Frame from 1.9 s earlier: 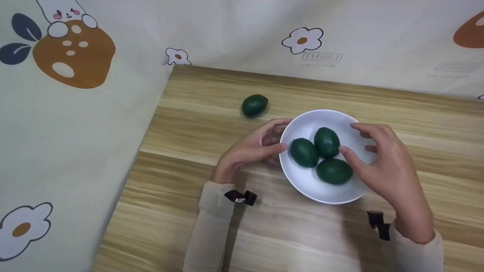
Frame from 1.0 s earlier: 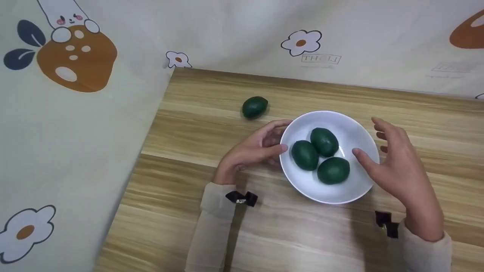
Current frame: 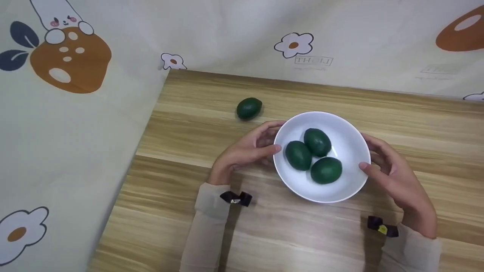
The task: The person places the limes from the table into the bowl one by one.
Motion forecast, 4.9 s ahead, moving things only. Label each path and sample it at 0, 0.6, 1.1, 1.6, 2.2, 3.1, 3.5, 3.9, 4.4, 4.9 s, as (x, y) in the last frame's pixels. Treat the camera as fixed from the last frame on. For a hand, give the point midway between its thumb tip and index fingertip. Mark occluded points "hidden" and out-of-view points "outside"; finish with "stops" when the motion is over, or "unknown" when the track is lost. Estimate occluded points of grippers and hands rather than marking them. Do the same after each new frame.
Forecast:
left hand: (281, 138) (281, 138) (281, 138) (282, 138) (281, 137) (264, 123) (265, 121) (259, 117) (259, 112) (262, 110)

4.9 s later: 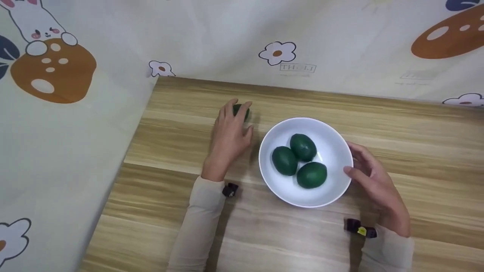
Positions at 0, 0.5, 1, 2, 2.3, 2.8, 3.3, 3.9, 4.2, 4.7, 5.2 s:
left hand: (249, 116) (246, 117) (240, 115) (238, 114) (237, 115) (235, 113) (235, 113) (237, 112) stops

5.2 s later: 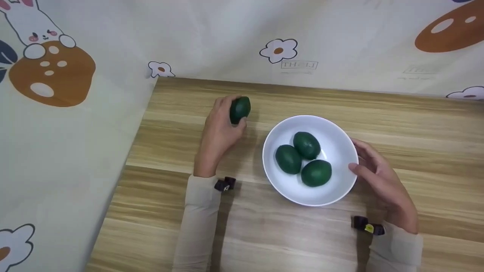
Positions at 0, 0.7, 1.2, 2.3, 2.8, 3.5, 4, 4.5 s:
dark green lime: (240, 110) (242, 110) (245, 110) (249, 112) (251, 113) (253, 114) stops
left hand: (240, 110) (242, 110) (245, 110) (250, 112) (252, 113) (254, 114) stops

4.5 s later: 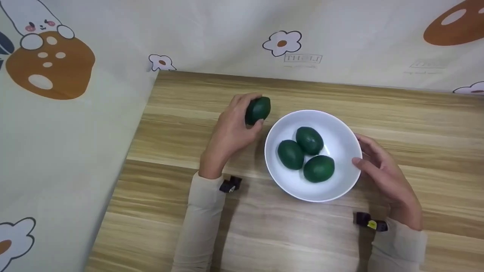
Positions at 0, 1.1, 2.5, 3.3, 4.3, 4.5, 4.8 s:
dark green lime: (258, 110) (258, 111) (263, 114) (267, 116) stops
left hand: (259, 110) (260, 111) (265, 115) (269, 116) stops

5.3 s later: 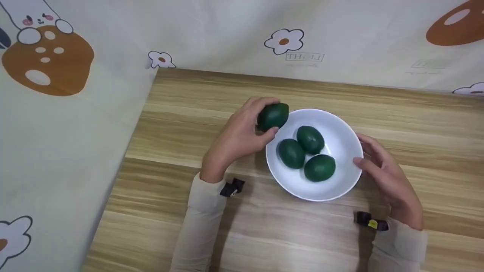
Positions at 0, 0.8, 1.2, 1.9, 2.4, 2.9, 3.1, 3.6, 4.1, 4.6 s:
dark green lime: (273, 116) (280, 121) (281, 122) (288, 126) (293, 130) (296, 132) (297, 134) (302, 138) (306, 141) (313, 145)
left hand: (276, 118) (283, 123) (283, 124) (292, 128) (296, 131) (299, 135) (301, 136) (305, 140) (309, 142) (315, 147)

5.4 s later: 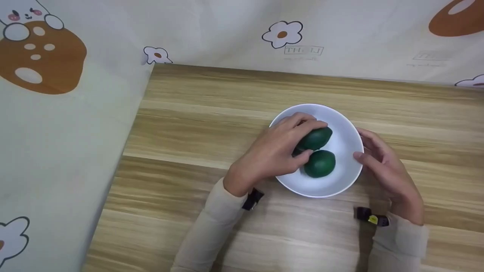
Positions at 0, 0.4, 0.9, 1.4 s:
dark green lime: (315, 138) (331, 145) (332, 155) (332, 155)
left hand: (317, 140) (319, 133) (311, 130) (289, 116)

